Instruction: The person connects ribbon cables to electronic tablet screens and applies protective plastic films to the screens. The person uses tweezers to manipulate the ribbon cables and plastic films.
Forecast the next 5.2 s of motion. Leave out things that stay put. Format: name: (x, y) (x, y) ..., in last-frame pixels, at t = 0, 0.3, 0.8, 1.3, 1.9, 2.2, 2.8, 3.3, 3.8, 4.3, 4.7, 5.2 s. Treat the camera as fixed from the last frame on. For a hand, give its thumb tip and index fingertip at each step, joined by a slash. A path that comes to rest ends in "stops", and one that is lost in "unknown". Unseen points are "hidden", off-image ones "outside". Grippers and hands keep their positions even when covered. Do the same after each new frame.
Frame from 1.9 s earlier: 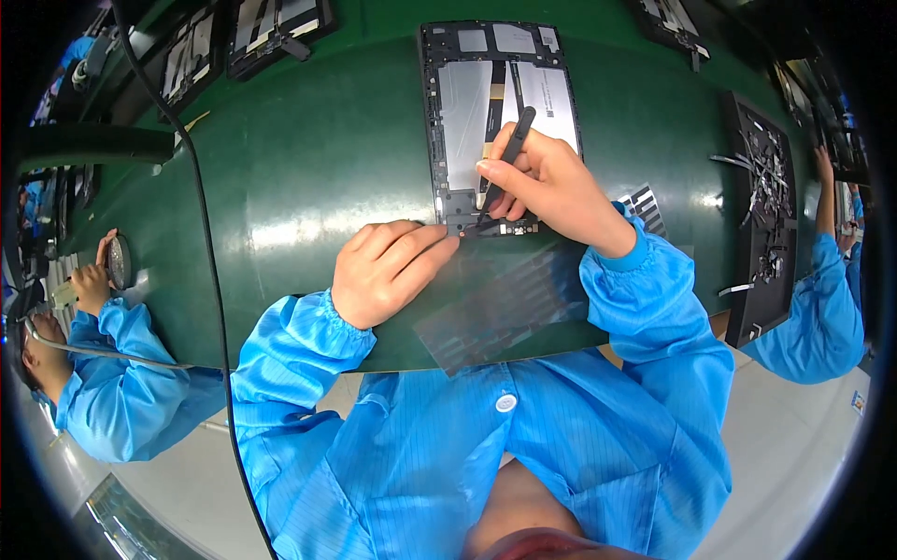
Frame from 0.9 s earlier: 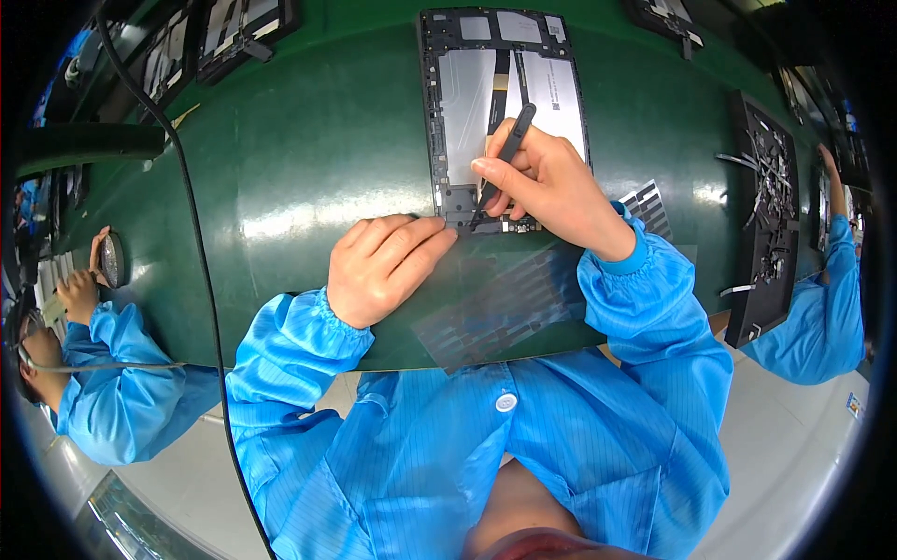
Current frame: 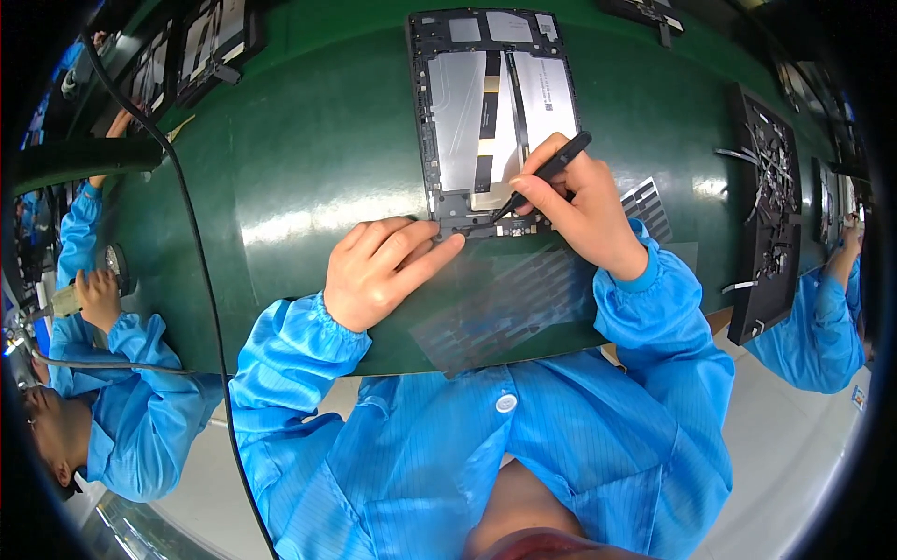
black tweezers: (542, 175) (543, 176) (541, 177) (553, 178) (582, 145) (563, 141) (571, 130) (608, 169) (633, 198) (506, 222) (516, 220) (512, 229)
tablet screen assembly: (493, 119) (498, 122) (499, 121) (499, 134) outside stops
tablet screen assembly: (216, 39) (216, 39) (216, 39) (216, 39) (216, 39) (176, 63) (211, 49) (508, 166) (509, 153) stops
left hand: (420, 253)/(456, 237) (423, 261)/(462, 240) (424, 257)/(466, 235) (447, 257)/(472, 229) outside (155, 99)/(149, 120) (156, 108)/(168, 102) (399, 213)/(382, 164) (438, 254)/(421, 187) (454, 254)/(455, 234) (456, 249)/(453, 233) (451, 261)/(451, 250)
right hand: (511, 183)/(524, 177) (514, 183)/(526, 180) (511, 182)/(525, 181) (521, 179)/(530, 180) (561, 133)/(544, 115) (542, 138)/(532, 118) (547, 123)/(538, 105) (561, 211)/(584, 132) (586, 226)/(607, 163) (482, 248)/(472, 212) (488, 240)/(479, 207) (484, 256)/(474, 224)

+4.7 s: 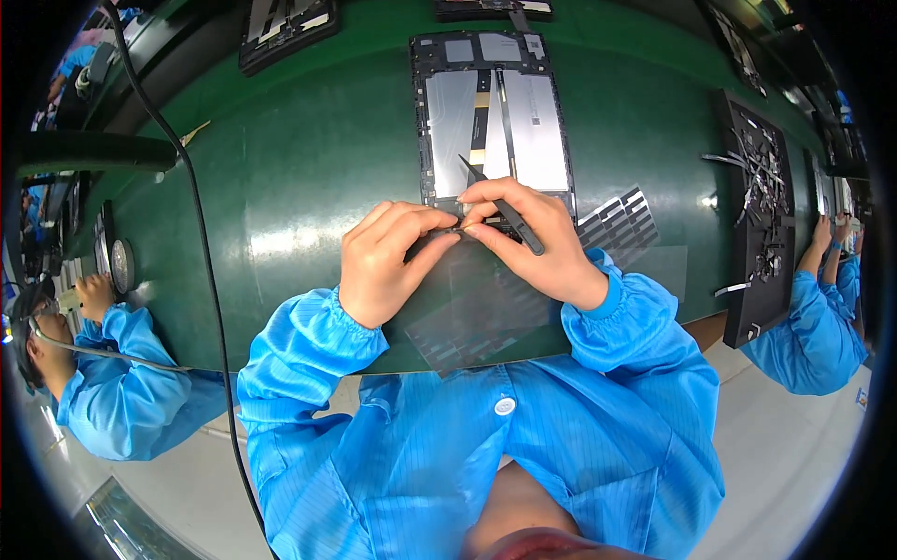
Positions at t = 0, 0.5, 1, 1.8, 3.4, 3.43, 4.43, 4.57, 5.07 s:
black tweezers: (503, 207) (499, 216) (490, 220) (488, 222) (538, 243) (538, 243) (514, 254) (512, 257) (549, 269)
left hand: (447, 238)/(443, 219) (442, 251)/(442, 239) (427, 257)/(443, 240) (418, 269)/(452, 241) (422, 260)/(451, 237) (422, 260)/(452, 237) (417, 270)/(444, 239) (416, 269)/(444, 238) (439, 312)/(460, 288)
right hand: (477, 227)/(468, 194) (472, 242)/(463, 209) (471, 237)/(455, 208) (473, 239)/(456, 210) (516, 243)/(503, 226) (517, 244)/(503, 227) (494, 254)/(478, 235) (489, 255)/(474, 232) (527, 273)/(511, 261)

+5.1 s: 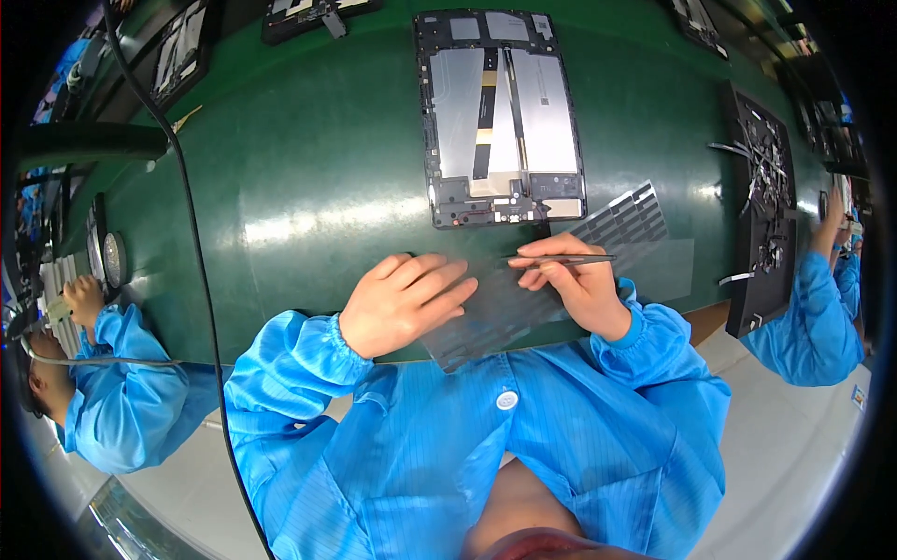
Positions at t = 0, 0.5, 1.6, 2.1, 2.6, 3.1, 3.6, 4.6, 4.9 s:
black tweezers: (561, 259) (519, 238) (516, 142) (493, 144) (491, 145) (514, 138) (536, 154) (546, 165) (548, 166)
left hand: (447, 302)/(470, 278) (446, 306)/(470, 277) (432, 268)/(452, 248) unknown
right hand: (538, 263)/(522, 251) (491, 251)/(503, 235) (489, 145)/(495, 146) (465, 148)/(475, 151) (463, 149)/(474, 150) (484, 143)/(493, 148) (510, 158)/(520, 157) (517, 168)/(531, 171) (521, 167)/(534, 170)

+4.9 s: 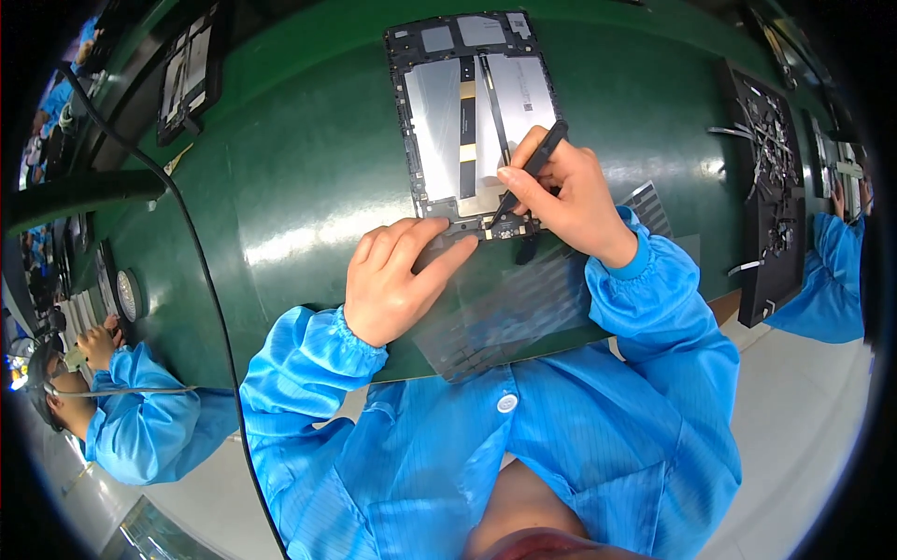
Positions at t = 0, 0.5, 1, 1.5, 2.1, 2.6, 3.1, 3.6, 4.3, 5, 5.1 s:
black tweezers: (530, 169) (532, 172) (563, 139) (553, 134) (545, 132) (583, 149) (646, 321) (691, 340) (694, 350) (608, 165) (611, 165)
tablet screen assembly: (475, 122) (476, 122) (477, 125) outside (229, 33) stops
tablet screen assembly: (186, 73) (186, 73) (186, 73) (186, 73) (170, 83) (315, 62) (394, 109) (394, 109) (390, 113) (487, 101) (485, 99)
sheet of black adhesive strips: (535, 291) (535, 291) (535, 291) (535, 291) (535, 291) (535, 291) (535, 291) (560, 266) (496, 300) stops
clear plastic film: (572, 286) (572, 286) (572, 286) (572, 286) (572, 286) (572, 286) (579, 295) (666, 324) hidden hidden hidden
left hand: (433, 267)/(468, 245) (443, 262)/(472, 239) (423, 263)/(446, 236) (318, 42)/(315, 16) (156, 123)/(163, 128) (235, 143)/(251, 147) (286, 221)/(263, 198) (469, 368)/(504, 332) (303, 169)/(286, 143) (443, 225)/(420, 148) (438, 216)/(428, 157)
right hand: (501, 173)/(516, 175) (500, 173)/(516, 175) (550, 130)/(552, 133) (550, 125)/(521, 111) (532, 128)/(516, 111) (567, 149)/(558, 130) (630, 334)/(634, 313) (694, 335)/(698, 326) (668, 333)/(676, 331) (559, 195)/(590, 140) (571, 179)/(603, 126)

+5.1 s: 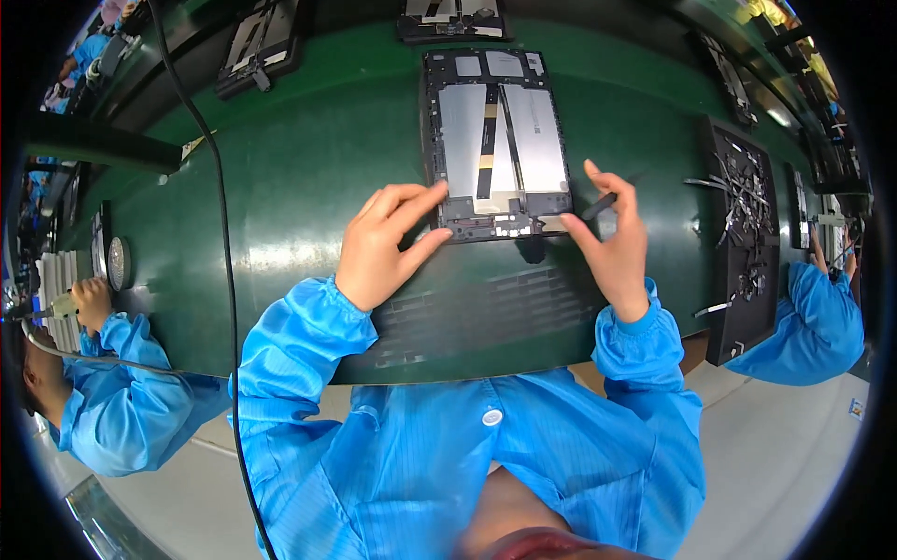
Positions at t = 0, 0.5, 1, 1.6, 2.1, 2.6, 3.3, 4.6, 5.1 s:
black tweezers: (596, 209) (501, 219) (503, 221) (507, 219) (504, 209) (502, 209) (508, 212) (532, 244) (547, 229)
left hand: (444, 237)/(444, 185) (450, 229)/(450, 217) (451, 235)/(450, 223) (457, 240)/(458, 226) (455, 244)/(454, 233) (436, 251)/(453, 234) (436, 259)/(462, 240) (440, 259)/(468, 236) unknown
right hand: (561, 218)/(593, 176) (475, 232)/(479, 210) (475, 238)/(479, 213) (479, 234)/(483, 212) (479, 236)/(481, 214) (477, 233)/(477, 208) (481, 239)/(483, 215) (510, 244)/(500, 228) (527, 231)/(516, 218)

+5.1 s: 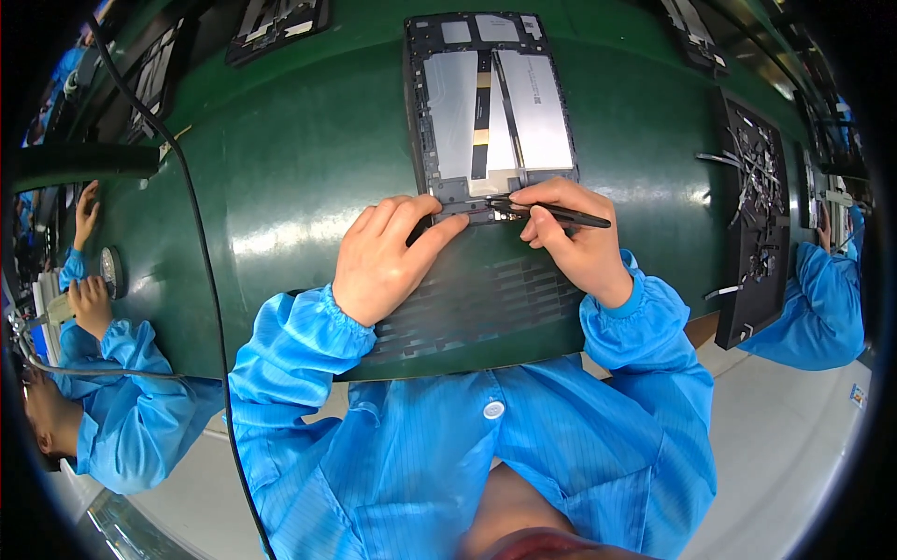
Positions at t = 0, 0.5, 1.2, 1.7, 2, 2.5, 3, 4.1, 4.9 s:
black tweezers: (551, 211) (535, 225) (529, 234) (572, 188) (591, 218) (560, 289) (577, 272) (502, 157) (497, 159)
sheet of black adhesive strips: (482, 307) (482, 307) (482, 307) (459, 303) (401, 303) stops
right hand: (529, 214)/(517, 200) (516, 225)/(497, 209) (508, 237)/(491, 219) (557, 193)/(539, 170) (579, 216)/(561, 210) (539, 305)/(547, 293) (559, 274)/(561, 272) (480, 158)/(484, 161) (475, 162)/(480, 165)

